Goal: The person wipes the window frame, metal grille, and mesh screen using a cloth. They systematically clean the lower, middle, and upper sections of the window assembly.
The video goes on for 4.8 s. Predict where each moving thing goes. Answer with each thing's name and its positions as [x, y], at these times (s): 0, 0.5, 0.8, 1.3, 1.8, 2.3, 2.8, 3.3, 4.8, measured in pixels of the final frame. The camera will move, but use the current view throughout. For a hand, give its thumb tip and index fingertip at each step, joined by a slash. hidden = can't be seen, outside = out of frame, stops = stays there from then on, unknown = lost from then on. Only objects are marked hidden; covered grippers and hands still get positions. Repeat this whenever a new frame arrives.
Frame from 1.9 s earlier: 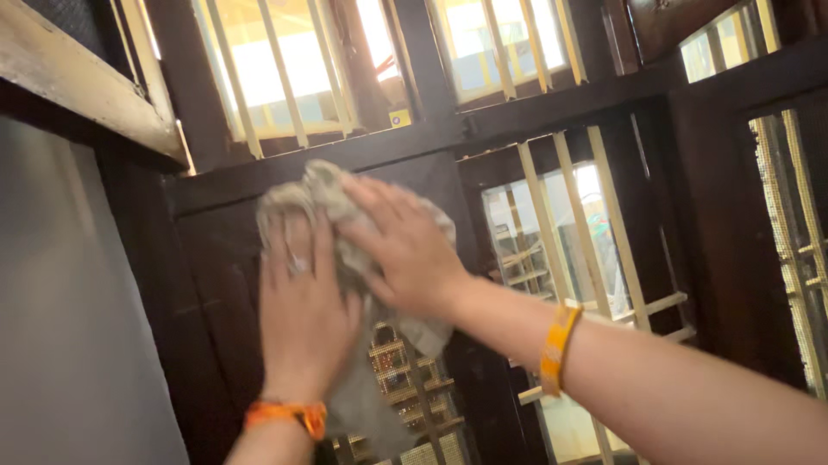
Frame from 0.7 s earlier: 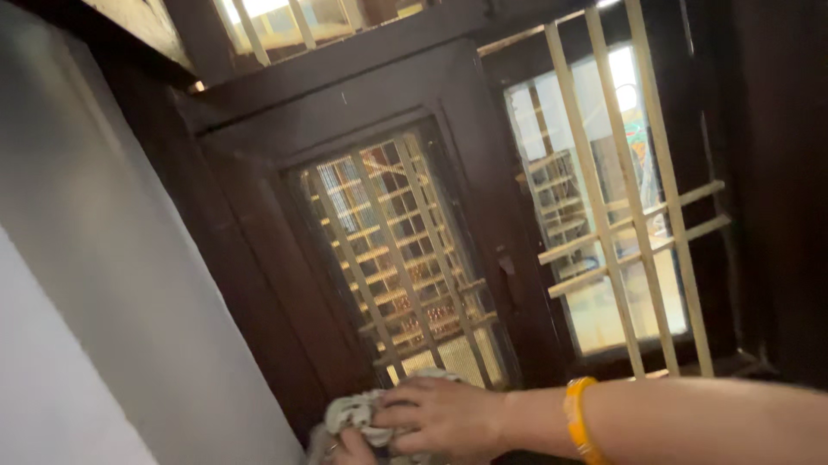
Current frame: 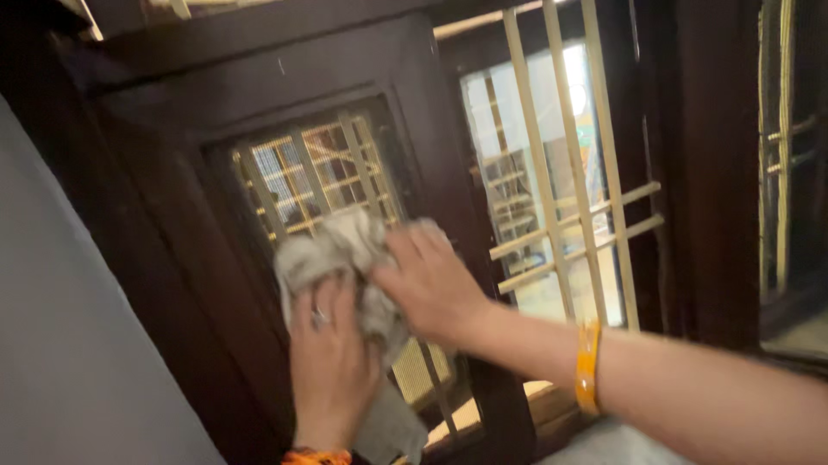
grey-beige cleaning cloth: [349, 284] [356, 304] [320, 202] [406, 454] [362, 285] outside outside outside outside
left hand: [368, 340]/[347, 282] [329, 335]/[331, 307] [331, 239]/[296, 203] outside/[408, 450] [354, 318]/[341, 276] outside outside outside outside/[494, 457]
right hand: [390, 294]/[379, 273] [399, 284]/[383, 270] [350, 231]/[344, 196] outside/[432, 458] [385, 286]/[369, 267] outside outside outside outside/[535, 456]

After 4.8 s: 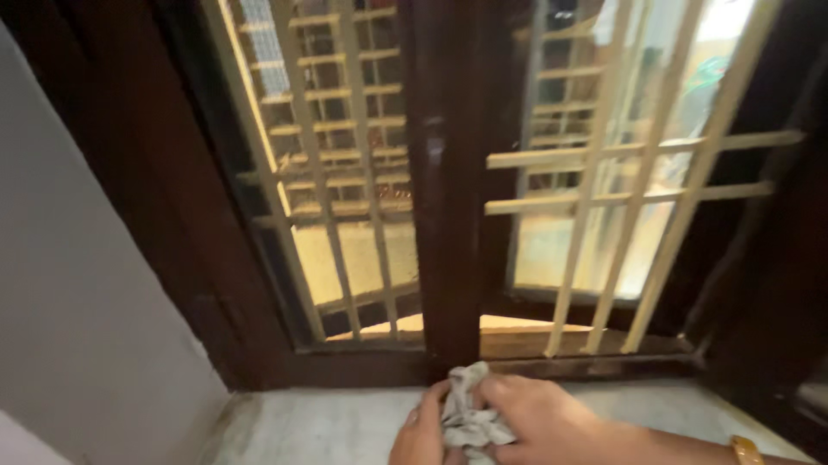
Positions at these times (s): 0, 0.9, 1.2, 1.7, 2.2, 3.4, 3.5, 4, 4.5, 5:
grey-beige cleaning cloth: [470, 416] [534, 301] [592, 428] outside hidden outside hidden outside [316, 97] hidden
brown wooden mesh window shutter: [317, 168] [304, 158] [294, 160] [194, 260] outside hidden hidden hidden outside outside
left hand: [452, 445]/[444, 379] [493, 217]/[449, 172] [503, 312]/[438, 242] unknown
right hand: [492, 446]/[481, 400] [547, 250]/[544, 143] [651, 405]/[571, 240] unknown

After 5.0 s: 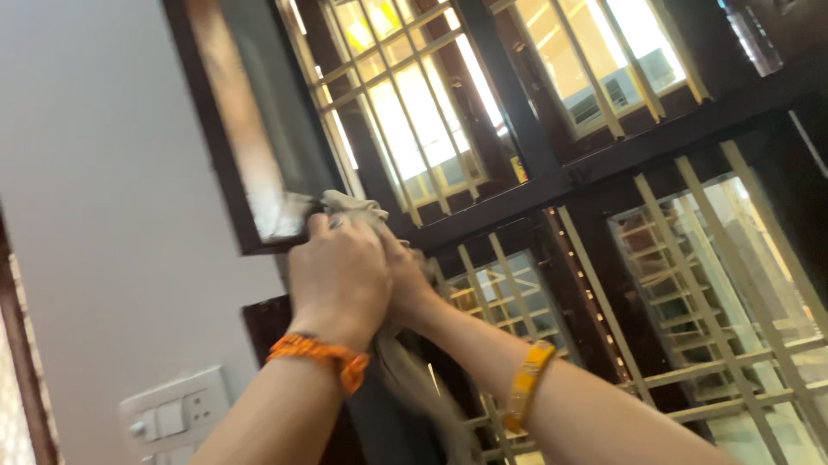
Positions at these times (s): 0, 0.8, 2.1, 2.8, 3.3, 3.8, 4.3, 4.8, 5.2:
grey-beige cleaning cloth: [382, 271] [431, 400] outside outside outside outside outside outside outside
brown wooden mesh window shutter: [356, 413] [346, 451] [356, 433] [362, 412] [388, 435] outside stops
left hand: [367, 256]/[354, 247] [356, 323]/[330, 265] outside outside outside outside outside outside outside
right hand: [352, 268]/[355, 224] [425, 372]/[439, 336] outside outside outside outside outside outside outside

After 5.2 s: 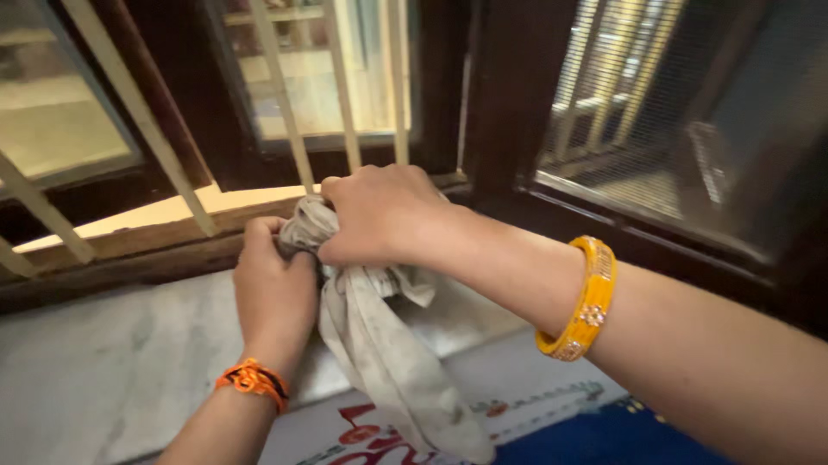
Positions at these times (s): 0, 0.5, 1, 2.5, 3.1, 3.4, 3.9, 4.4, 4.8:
grey-beige cleaning cloth: [362, 297] outside hidden hidden hidden hidden hidden hidden hidden
left hand: [299, 251]/[287, 232] outside unknown
right hand: [337, 255]/[343, 212] outside unknown

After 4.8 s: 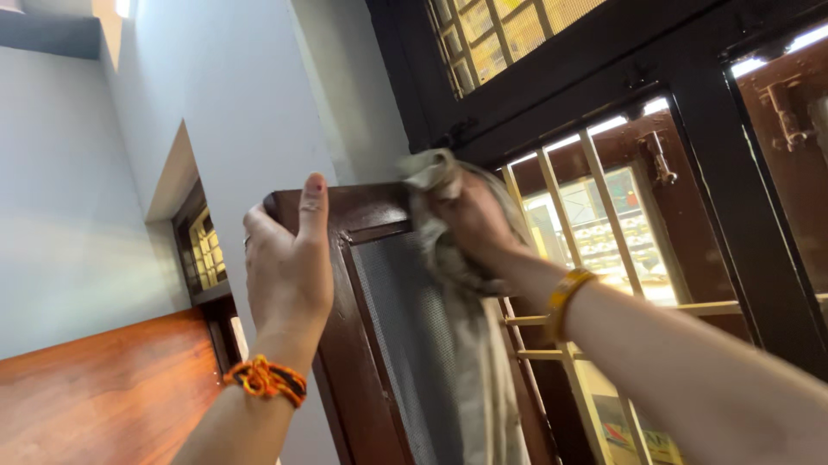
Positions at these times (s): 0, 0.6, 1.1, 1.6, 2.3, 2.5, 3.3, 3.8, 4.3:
grey-beige cleaning cloth: [459, 258] [413, 240] [324, 250] [460, 405] outside [456, 397] [501, 351] [528, 423] outside
brown wooden mesh window shutter with small knob: [408, 355] [388, 349] [411, 349] [399, 365] [339, 379] [343, 354] [361, 367] stops
left hand: [313, 176]/[271, 208] [304, 163]/[251, 179] [193, 160]/[287, 164] [419, 305]/[366, 238] [435, 410]/[393, 362] [448, 361]/[403, 310] [482, 251]/[463, 214] [555, 378]/[529, 352] [519, 423]/[515, 411]
right hand: [423, 188]/[430, 182] [405, 183]/[402, 181] [304, 276]/[324, 185] [452, 424]/[488, 354] outside/[397, 437] [383, 352]/[381, 309] [441, 238]/[450, 202] [499, 384]/[513, 348] [510, 438]/[517, 408]

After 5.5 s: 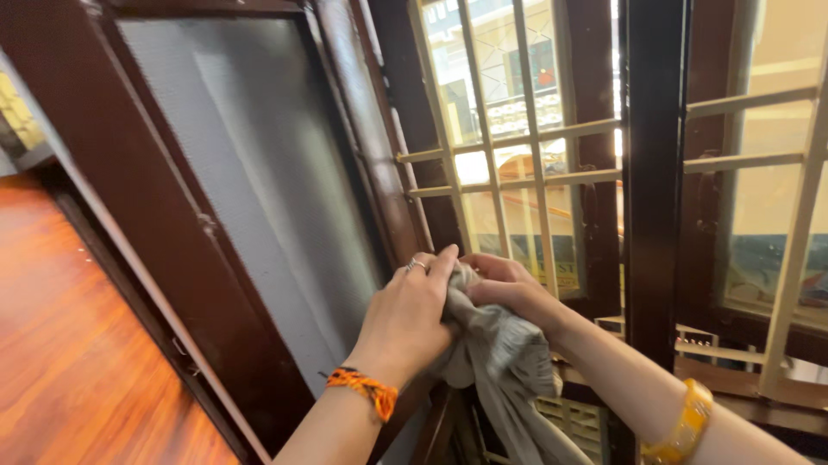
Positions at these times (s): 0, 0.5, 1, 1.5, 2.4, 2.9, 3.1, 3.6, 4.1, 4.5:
grey-beige cleaning cloth: [498, 349] [395, 341] [277, 300] [293, 390] [394, 359] [370, 265] [392, 309] [326, 174] [320, 238] [150, 174]
brown wooden mesh window shutter with small knob: [265, 200] [265, 200] [272, 184] [254, 219] [269, 239] [281, 225] [281, 225] [281, 225] [281, 225] [151, 175]
left hand: [457, 322]/[450, 247] [381, 293]/[368, 287] [183, 308]/[179, 314] [168, 331]/[135, 339] [331, 384]/[307, 337] [388, 344]/[373, 296] [395, 356]/[390, 305] [306, 181]/[300, 110] [270, 253]/[263, 204] [25, 67]/outside
right hand: [480, 296]/[459, 275] [403, 373]/[418, 264] [266, 317]/[239, 235] [299, 379]/[261, 360] [335, 400]/[331, 376] [373, 306]/[368, 270] [385, 340]/[388, 296] [310, 160]/[311, 92] [341, 271]/[320, 205] [142, 173]/[43, 60]

